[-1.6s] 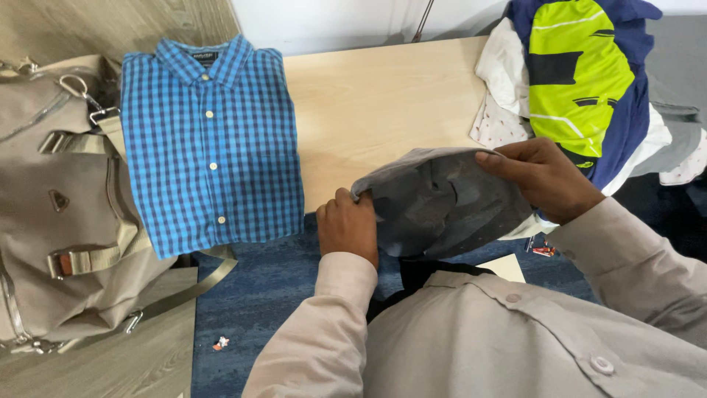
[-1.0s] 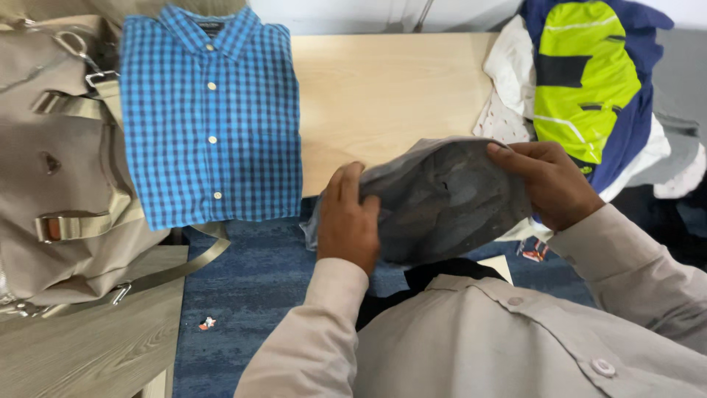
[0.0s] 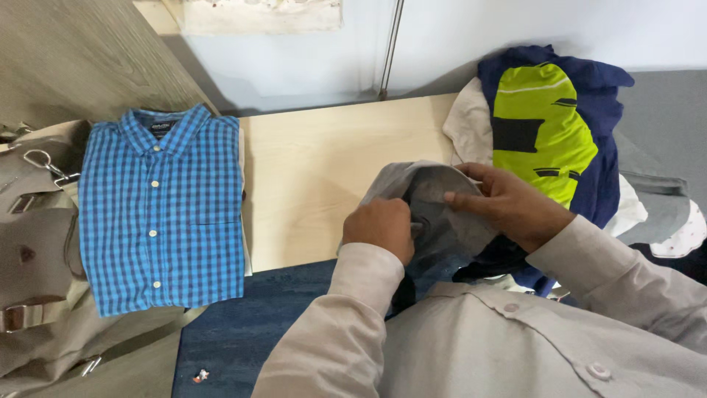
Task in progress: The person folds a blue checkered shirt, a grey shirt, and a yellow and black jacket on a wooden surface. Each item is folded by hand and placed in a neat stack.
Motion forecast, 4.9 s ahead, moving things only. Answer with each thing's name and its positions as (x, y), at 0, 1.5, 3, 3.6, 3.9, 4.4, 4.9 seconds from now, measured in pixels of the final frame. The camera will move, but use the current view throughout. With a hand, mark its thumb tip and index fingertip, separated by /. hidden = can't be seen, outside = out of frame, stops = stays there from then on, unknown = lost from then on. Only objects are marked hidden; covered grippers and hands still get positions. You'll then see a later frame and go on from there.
grey button-up shirt: (433, 212) (349, 204) (388, 183) (393, 190) (393, 209) stops
left hand: (407, 229)/(400, 223) (345, 210)/(346, 224) (396, 194)/(393, 187) (399, 200)/(390, 203) (388, 192)/(367, 202) (390, 193)/(384, 187) (388, 193)/(382, 192)
right hand: (451, 198)/(439, 185) (377, 207)/(385, 179) (406, 188)/(410, 165) (414, 190)/(419, 182) (411, 198)/(416, 189) (408, 200)/(419, 188) (417, 197)/(427, 186)

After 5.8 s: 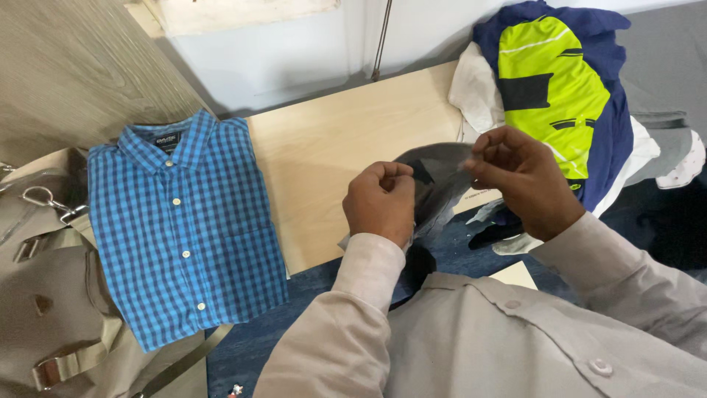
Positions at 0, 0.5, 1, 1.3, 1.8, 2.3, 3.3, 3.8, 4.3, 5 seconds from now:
grey button-up shirt: (433, 190) (428, 211) (418, 212) (420, 232) (416, 176) (430, 181) (442, 198) (442, 204) (463, 225) (430, 177)
left hand: (404, 178)/(407, 175) (424, 178)/(419, 176) (403, 175)/(392, 166) (403, 177)/(402, 166) (358, 189)/(351, 177) (370, 216)/(371, 200) (356, 240)/(317, 228) (288, 243)/(273, 233) (331, 281)/(320, 292) (283, 111)/(261, 102)
right hand: (470, 168)/(477, 156) (439, 190)/(443, 161) (451, 176)/(447, 145) (431, 172)/(419, 129) (470, 99)/(450, 94) (505, 69)/(491, 83) (531, 79)/(529, 74) (543, 60)/(527, 63) (564, 93)/(556, 101) (559, 45)/(548, 33)

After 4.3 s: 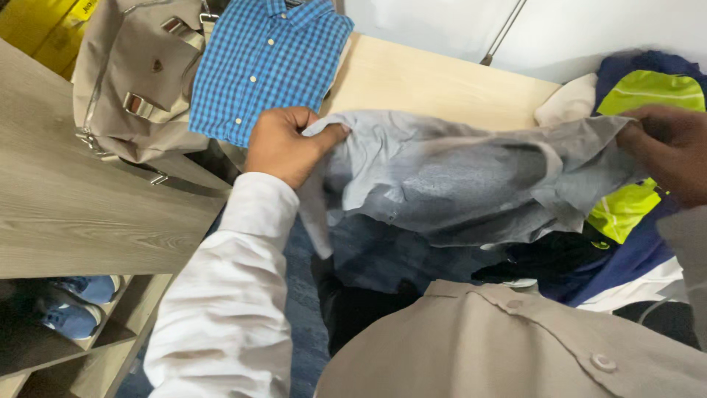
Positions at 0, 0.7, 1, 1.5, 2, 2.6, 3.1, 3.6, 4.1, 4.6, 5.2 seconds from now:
grey button-up shirt: (470, 179) (464, 151) (450, 164) (432, 166) (428, 164) (422, 161) (423, 158) (436, 152) (436, 157) (446, 151) (447, 160)
left hand: (344, 130)/(330, 140) (385, 2)/outside (405, 95)/(396, 79) (365, 207)/(348, 189) (377, 204)/(371, 205) (402, 214)/(395, 222) (425, 222)/(428, 220) (428, 125)/(435, 124) (431, 111)/(432, 113) (457, 108)/(463, 104) (445, 110)/(448, 108)
right hand: (623, 128)/(614, 136) (647, 106)/(642, 90) (530, 147)/(540, 134) (516, 241)/(538, 241) (515, 234)/(526, 243) (443, 259)/(449, 245) (450, 230)/(452, 230) (476, 142)/(467, 126) (480, 130)/(482, 124) (469, 103)/(480, 98) (428, 202)/(442, 196)

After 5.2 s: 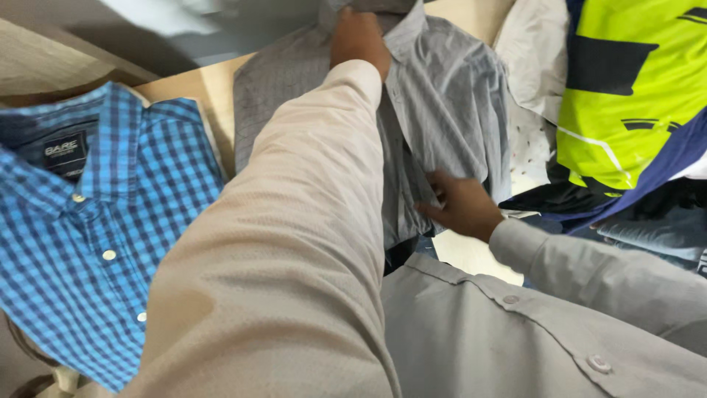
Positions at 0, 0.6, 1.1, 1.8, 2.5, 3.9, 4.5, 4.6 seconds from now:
grey button-up shirt: (414, 127) (377, 135) (385, 149) (389, 153) (391, 164) (390, 165) (393, 143) (383, 144)
left hand: (374, 39)/(377, 32) (392, 211)/(384, 204) (413, 217)/(404, 209) (431, 203)/(424, 193) (420, 209)/(420, 211) (558, 224)/(535, 204) (343, 146)/(331, 126) (280, 144)/(267, 139)
right hand: (421, 207)/(430, 181) (431, 232)/(440, 212) (451, 230)/(454, 214) (457, 241)/(443, 220) (459, 273)/(444, 249) (586, 131)/(575, 134) (455, 166)/(467, 156) (443, 168)/(466, 147)

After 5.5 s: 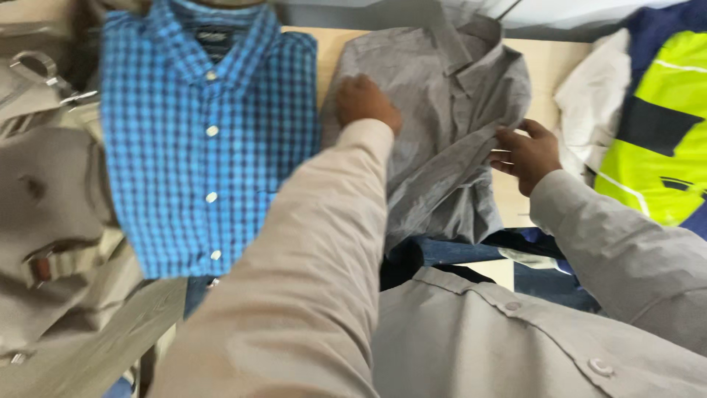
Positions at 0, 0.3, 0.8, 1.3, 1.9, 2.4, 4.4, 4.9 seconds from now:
grey button-up shirt: (436, 133) (434, 142) (452, 141) (442, 139) (494, 198) (546, 232) (485, 242) (467, 299)
left hand: (385, 98)/(364, 79) (366, 96)/(343, 90) (445, 127)/(440, 102) (473, 159)/(453, 115) (465, 201)/(411, 174) (520, 237)/(497, 169) (507, 227)/(510, 205) (543, 288)/(511, 255)
right hand: (500, 130)/(501, 128) (516, 131)/(519, 121) (473, 106)/(464, 108) (484, 144)/(477, 130) (552, 192)/(532, 184) (621, 206)/(591, 183) (513, 213)/(507, 202) (503, 287)/(496, 269)

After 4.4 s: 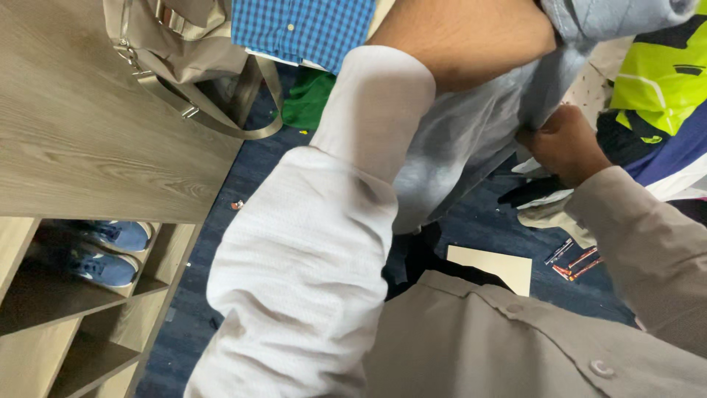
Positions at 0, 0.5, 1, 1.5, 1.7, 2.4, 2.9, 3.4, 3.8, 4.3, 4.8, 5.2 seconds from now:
grey button-up shirt: (486, 127) (458, 141) (461, 136) (454, 133) (464, 131) (479, 107) (528, 21) (498, 57) (482, 76) (485, 84) (474, 75) (496, 75)
left hand: (507, 38)/(514, 21) (523, 32)/(504, 36) (534, 57)/(517, 54) (541, 43)/(526, 34) (515, 31)/(503, 21) (499, 14)/outside outside outside (464, 82)/(476, 54) (471, 100)/(468, 85) (573, 145)/(551, 143) (533, 60)/(558, 73)
right hand: (518, 135)/(515, 129) (493, 175)/(490, 159) (463, 177)/(456, 176) (463, 159)/(464, 159) (504, 144)/(507, 137) (611, 143)/(600, 145) (667, 35)/(687, 46) (609, 43)/(618, 50) (569, 95)/(577, 103) (569, 136)/(558, 141) (567, 98)/(550, 103) (593, 87)/(558, 112)

